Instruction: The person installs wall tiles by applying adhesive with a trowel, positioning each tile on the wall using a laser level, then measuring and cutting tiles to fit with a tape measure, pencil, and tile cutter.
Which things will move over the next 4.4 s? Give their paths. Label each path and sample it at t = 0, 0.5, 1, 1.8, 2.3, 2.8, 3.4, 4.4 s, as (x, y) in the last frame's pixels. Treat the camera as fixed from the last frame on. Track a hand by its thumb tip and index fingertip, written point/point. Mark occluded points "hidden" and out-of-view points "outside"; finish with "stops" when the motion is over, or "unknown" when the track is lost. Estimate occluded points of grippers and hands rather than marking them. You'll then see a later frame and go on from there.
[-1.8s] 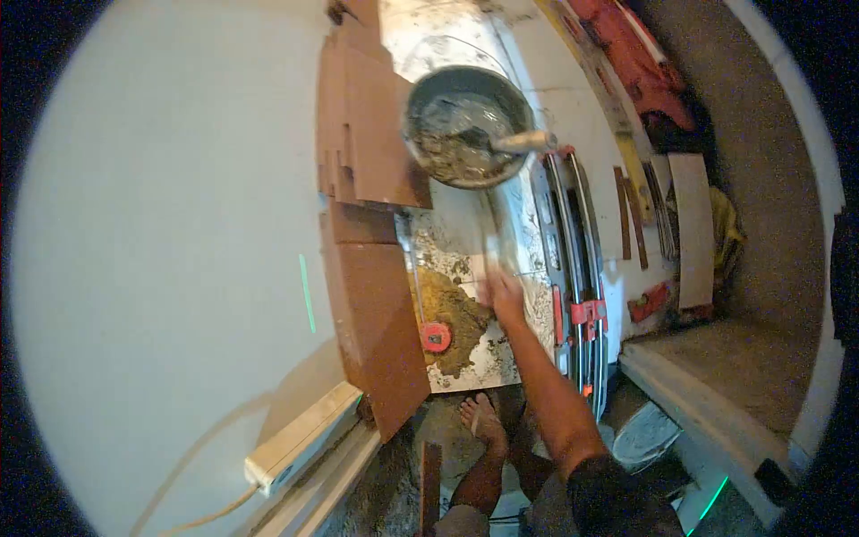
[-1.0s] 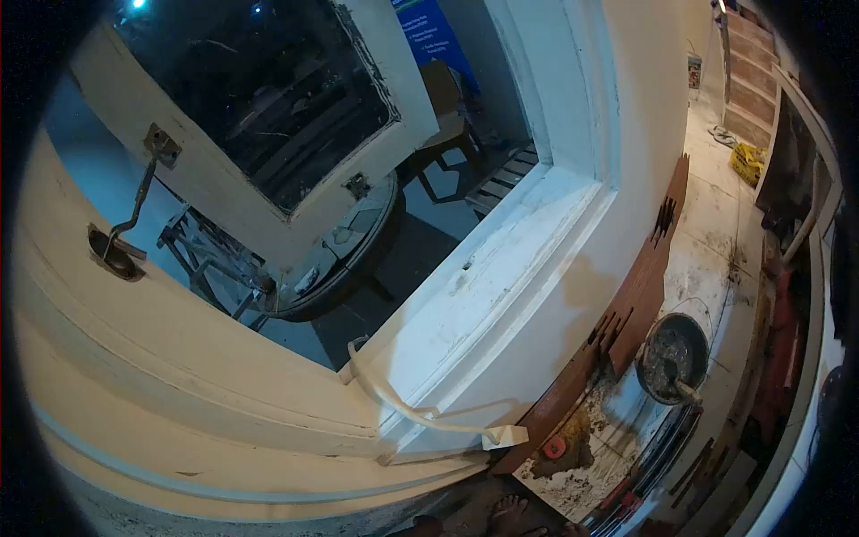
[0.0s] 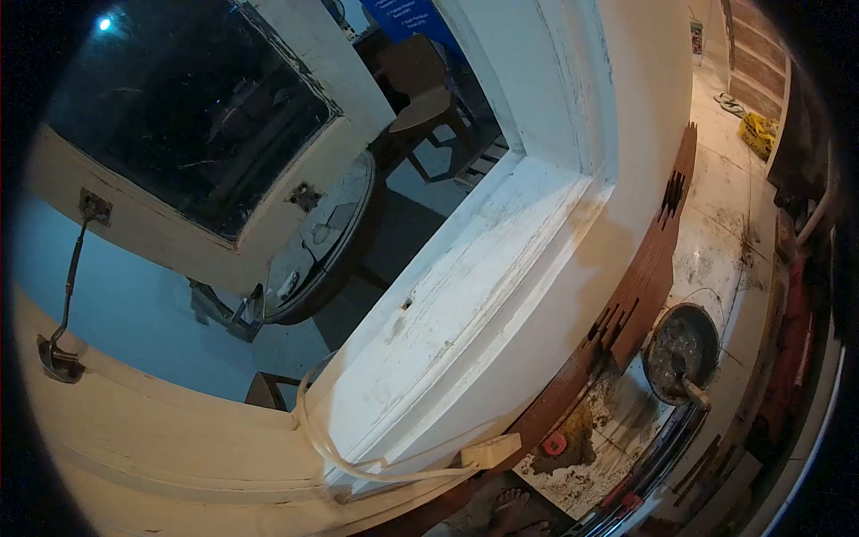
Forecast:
red tape measure: (553, 443) (553, 443) (553, 443) (549, 450) outside outside outside outside
beige tile with brown back: (423, 517) (420, 523) (463, 494) (451, 494) (451, 494) (451, 494) (451, 494) hidden
left hand: (516, 505)/(515, 485) (509, 511)/(507, 493) (484, 509)/(489, 491) outside outside outside outside outside
right hand: outside/(550, 535) (547, 533)/(544, 534) (569, 511)/(572, 511) (550, 456)/(562, 441) outside outside outside outside

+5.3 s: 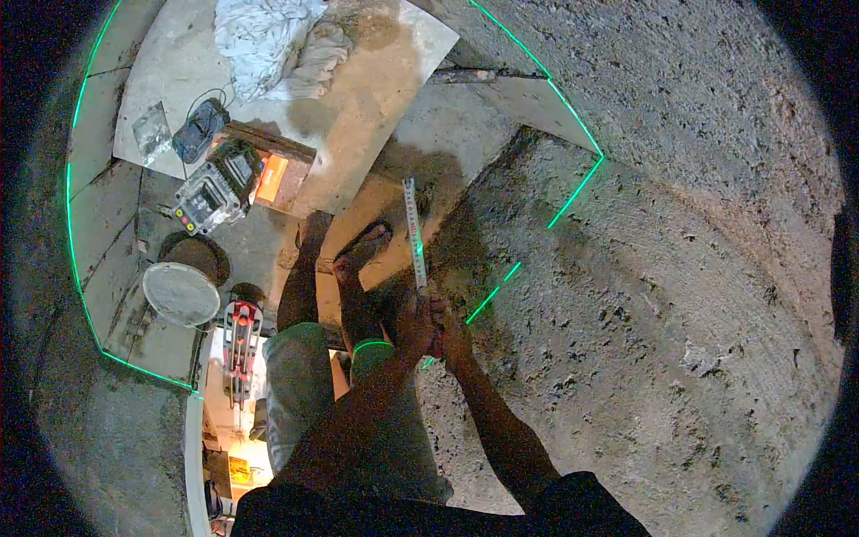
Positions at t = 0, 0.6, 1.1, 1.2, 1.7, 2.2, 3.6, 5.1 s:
red tape measure: (435, 336) (553, 355) (538, 350) (531, 351) (553, 343) (595, 209) (599, 197) (599, 201)
left hand: (422, 293)/(432, 295) (465, 237)/(484, 247) (449, 245)/(471, 249) (450, 243)/(470, 246) (446, 254)/(463, 256) (373, 314)/(379, 309) (367, 317)/(372, 303) (358, 311)/(370, 305)
right hand: (433, 320)/(431, 310) (539, 351)/(551, 344) (529, 343)/(535, 334) (527, 351)/(529, 339) (533, 333)/(539, 314) (581, 218)/(592, 192) (584, 198)/(589, 183) (579, 205)/(596, 196)

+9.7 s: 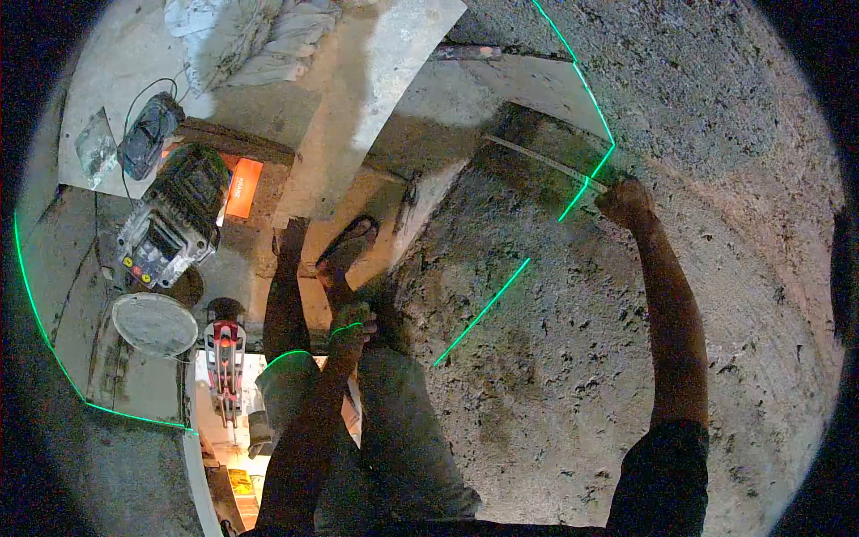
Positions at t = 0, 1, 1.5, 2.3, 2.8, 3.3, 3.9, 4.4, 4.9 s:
red tape measure: (615, 197) (523, 438) (393, 501) (277, 498) (342, 508) (368, 466) (370, 472) (370, 473) (341, 487)
beige tile with brown back: hidden hidden (372, 368) (372, 368) (372, 368) (372, 368) (372, 379) (345, 365) (336, 416)
left hand: (354, 320)/(364, 309) (323, 335)/(338, 324) (463, 414)/(446, 415) (387, 521)/(383, 508) (343, 508)/(337, 492) (356, 462)/(352, 450) (360, 464)/(361, 454) (359, 467)/(362, 458) (347, 485)/(329, 473)
right hand: (598, 201)/(611, 190) (514, 430)/(514, 422) (416, 491)/(399, 489) (288, 495)/(285, 491) (330, 503)/(337, 497) (367, 405)/(360, 386) (391, 409)/(364, 398) (374, 391)/(357, 380) (325, 444)/(312, 432)

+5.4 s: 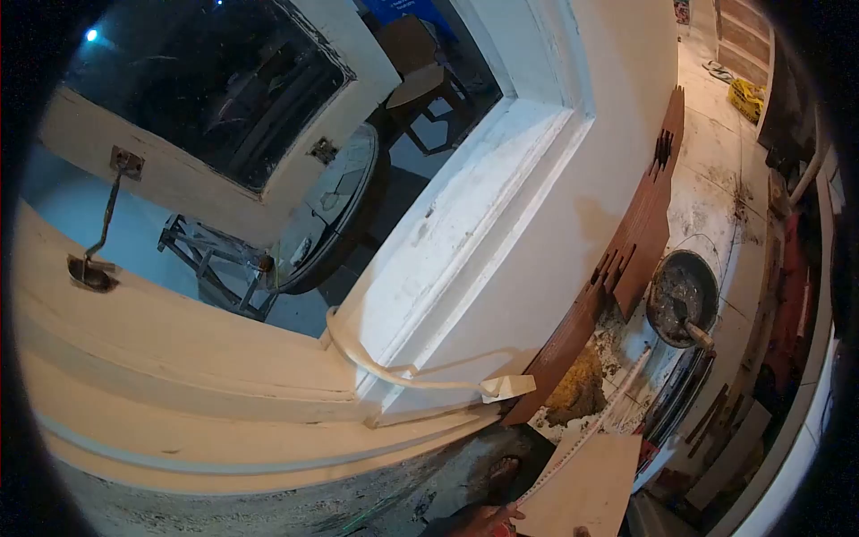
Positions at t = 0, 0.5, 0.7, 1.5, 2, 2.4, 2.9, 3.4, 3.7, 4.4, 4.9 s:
red tape measure: (502, 530) (512, 500) (519, 484) (536, 446) (541, 446) (534, 453) (530, 457) (529, 457) (526, 456) stops
beige tile with brown back: (584, 485) (604, 425) (605, 424) (599, 407) (593, 411) stops
left hand: (506, 503)/(523, 513) (521, 471)/(530, 488) (527, 448)/(536, 470) (539, 421)/(552, 424) (546, 424)/(556, 431) (544, 434)/(549, 444) (534, 436)/(541, 448) (532, 441)/(539, 448) (534, 439)/(541, 442) stops
right hand: (583, 526)/(590, 520) (598, 475)/(610, 466) (599, 471)/(610, 463) (583, 455)/(582, 445) (564, 459)/(553, 461) (624, 395)/(636, 382) (620, 357)/(623, 343) (611, 353)/(610, 342) (610, 352)/(608, 345) stops

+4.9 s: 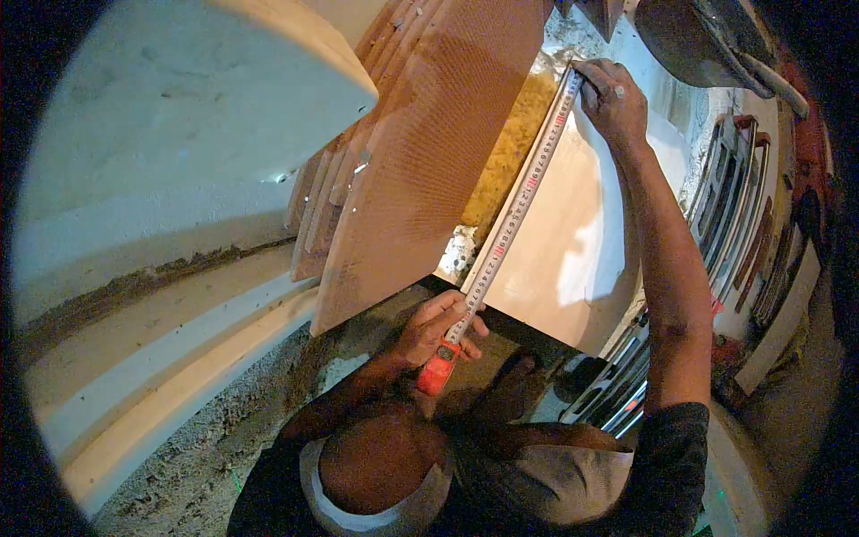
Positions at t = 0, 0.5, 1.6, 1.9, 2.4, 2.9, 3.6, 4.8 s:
left hand: (462, 306)/(479, 307) (463, 304)/(479, 308) (460, 298)/(476, 310) (463, 300)/(477, 312) (461, 300)/(475, 311) (457, 296)/(472, 311) (460, 297)/(474, 309) (466, 277)/(479, 280)

